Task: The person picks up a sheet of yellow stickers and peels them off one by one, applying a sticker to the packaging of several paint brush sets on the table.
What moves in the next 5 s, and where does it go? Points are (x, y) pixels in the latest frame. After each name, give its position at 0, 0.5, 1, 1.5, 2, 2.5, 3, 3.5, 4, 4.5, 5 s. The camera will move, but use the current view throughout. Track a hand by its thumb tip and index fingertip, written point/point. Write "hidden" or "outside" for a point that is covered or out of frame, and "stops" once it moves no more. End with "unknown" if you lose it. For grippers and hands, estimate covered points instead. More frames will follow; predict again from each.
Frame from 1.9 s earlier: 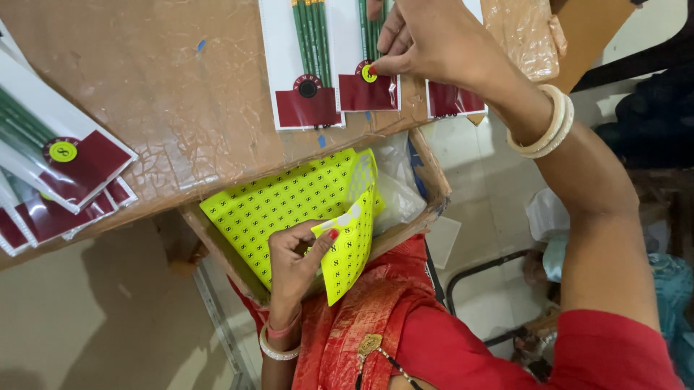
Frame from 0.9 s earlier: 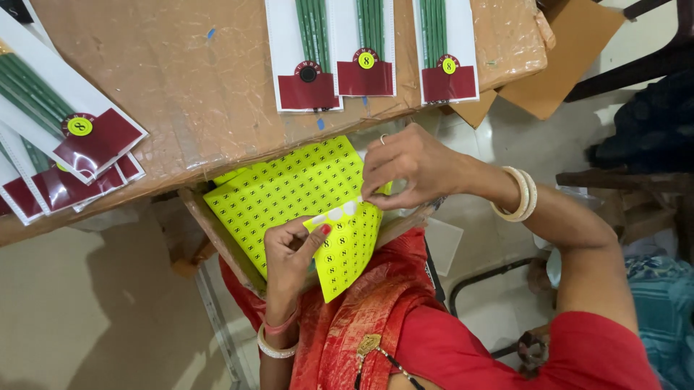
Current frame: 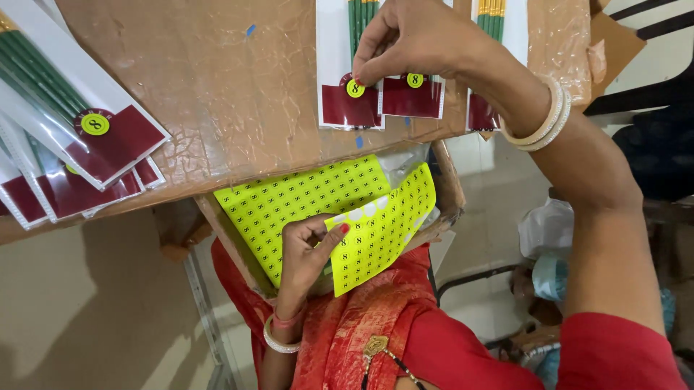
yellow sticker sheet: (382, 227) (381, 226) (379, 228) (379, 225) (372, 230) (373, 234) (360, 233) (365, 238) (344, 211) (354, 199) (355, 200)
pack of green paint brushes: (347, 43) (347, 43) (347, 43) (347, 43) (347, 43) (347, 43) (347, 43) outside (10, 39) stops
pack of green paint brushes: (414, 85) (414, 85) (414, 85) (414, 85) (414, 85) (414, 85) (414, 85) outside outside stops
pack of green paint brushes: (499, 38) (499, 38) (499, 38) (499, 38) (499, 38) (499, 38) outside (370, 8) (78, 11) stops
round yellow number 8 sticker: (355, 88) (356, 88) (358, 84) (356, 72) (356, 72) (356, 72) (356, 72) (317, 64) (67, 103) stops
left hand: (346, 227)/(344, 233) (343, 225)/(340, 233) (344, 228)/(342, 233) (341, 226)/(339, 233) (333, 222)/(318, 236) (336, 222)/(325, 233) (324, 224)/(317, 236) (332, 226)/(327, 232) (309, 208)/(300, 222) (310, 199)/(313, 188) (306, 194)/(308, 181)
right hand: (362, 82)/(363, 72) (362, 81)/(363, 71) (363, 80)/(365, 69) (344, 78)/(363, 14) (396, 129)/(436, 29) (466, 82)/(516, 31) (416, 51)/(453, 13) (333, 35)/outside outside outside outside

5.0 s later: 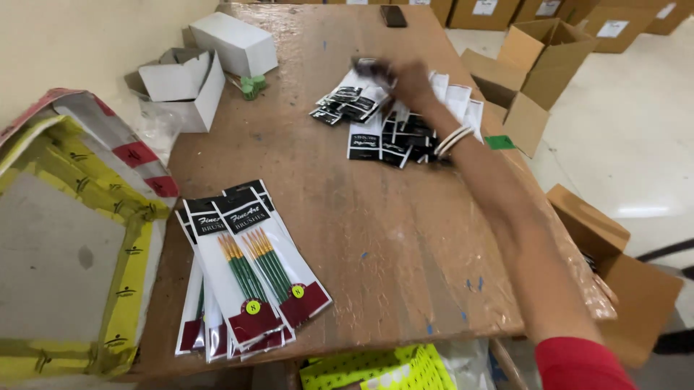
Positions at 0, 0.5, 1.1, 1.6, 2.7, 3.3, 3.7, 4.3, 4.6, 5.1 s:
yellow sticker sheet: (412, 376) outside outside outside outside outside outside outside outside outside
pack of green paint brushes: hidden (396, 226) (469, 261) (432, 288) stops
pack of green paint brushes: hidden hidden (481, 249) (447, 235) (473, 281) stops
pack of green paint brushes: hidden (424, 214) (505, 249) (466, 234) (523, 269) stops
left hand: (366, 368)/(367, 354) outside outside outside outside outside/(423, 361) outside outside outside outside
right hand: (380, 75)/(375, 64) (406, 133)/(403, 124) (455, 167)/(453, 149) (459, 157)/(456, 145) unknown

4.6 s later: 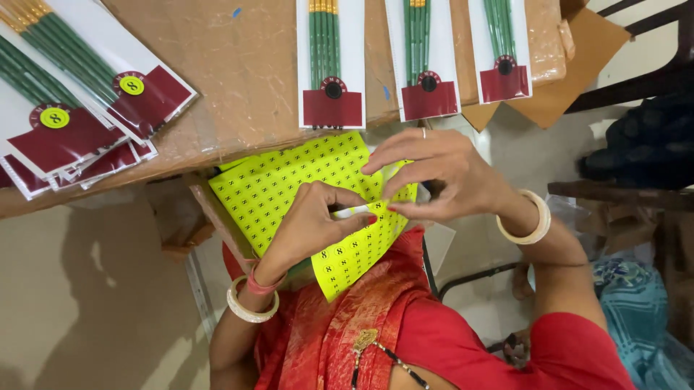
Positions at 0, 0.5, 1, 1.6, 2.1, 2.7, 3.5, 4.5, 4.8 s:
yellow sticker sheet: (363, 236) (358, 231) (356, 233) (357, 235) (370, 237) (382, 237) (382, 239) (384, 218) (383, 219)
right hand: (393, 204)/(393, 193) (383, 203)/(383, 203) (381, 210)/(379, 208) (383, 211)/(378, 202) (379, 204)/(373, 199) (431, 191)/(437, 189) (418, 185)/(421, 181) (399, 235)/(400, 227) (398, 236)/(396, 227)

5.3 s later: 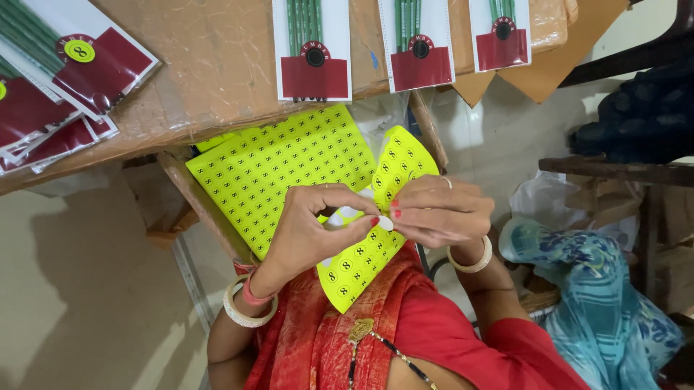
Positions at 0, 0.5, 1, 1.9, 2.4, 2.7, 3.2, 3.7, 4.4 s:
yellow sticker sheet: (380, 217) (376, 218) (371, 223) (409, 220) (378, 221) (374, 228) (366, 230) (403, 206) (400, 231)
round yellow number 8 sticker: (385, 223) (377, 211) hidden hidden hidden hidden hidden hidden hidden
left hand: (370, 223)/(373, 212) (368, 214)/(372, 204) (366, 220)/(368, 210) (380, 237)/(381, 211) (369, 199)/(365, 192) (375, 204)/(371, 194) (374, 205)/(372, 195) (371, 213)/(363, 160) (378, 213)/(375, 202)
right hand: (387, 216)/(399, 209) (381, 208)/(386, 204) (416, 207)/(413, 197) (440, 205)/(451, 144) (409, 184)/(403, 155) (394, 193)/(393, 179) (391, 191)/(393, 175) (419, 193)/(413, 172) (403, 191)/(406, 185)

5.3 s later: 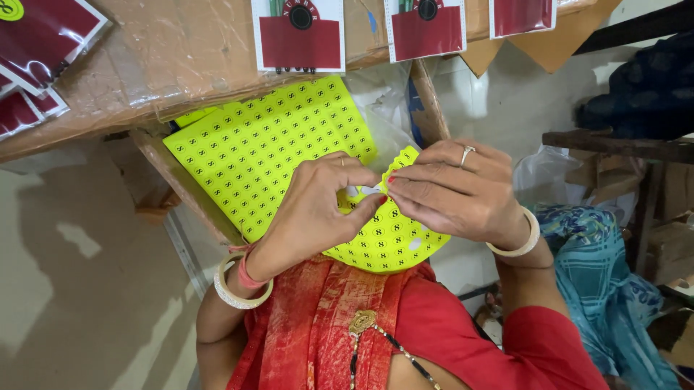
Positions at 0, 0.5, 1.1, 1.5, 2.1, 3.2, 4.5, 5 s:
yellow sticker sheet: (385, 222) (385, 217) (387, 217) (380, 190) (373, 184) stops
round yellow number 8 sticker: hidden hidden (394, 179) (444, 82) (441, 19) (443, 26) (444, 23) (436, 11)
left hand: (378, 201)/(379, 187) (378, 198)/(378, 185) (374, 200)/(378, 186) (351, 185)/(348, 172) (336, 192)/(333, 179) (338, 189)/(334, 176) (337, 182)/(335, 170) (333, 183)/(329, 173)
right hand: (391, 192)/(396, 182) (395, 180)/(397, 177) (409, 177)/(407, 166) (450, 90)/(457, 82) (451, 33)/(454, 27) (450, 35)/(452, 28) (449, 39)/(447, 30) (430, 84)/(448, 26)

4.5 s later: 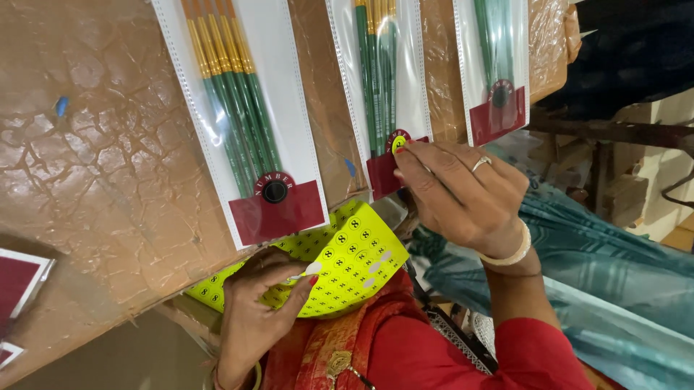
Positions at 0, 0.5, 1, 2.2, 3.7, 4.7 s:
yellow sticker sheet: (347, 265) (344, 268) (348, 297) (341, 316) (361, 277) (362, 275)
round yellow number 8 sticker: (399, 143) (389, 127) stops
round yellow number 8 sticker: hidden hidden hidden (355, 295) (499, 104) (491, 91)
left hand: (309, 279)/(305, 265) (305, 280)/(299, 268) (308, 299)/(308, 283) (340, 289)/(338, 270) (335, 272)/(330, 258) (336, 273)/(329, 259)
right hand: (407, 157)/(404, 152) (391, 216)/(405, 140) (373, 260)/(367, 223) (362, 288)/(365, 290) (507, 101)/(499, 88) (492, 82)/(517, 23)

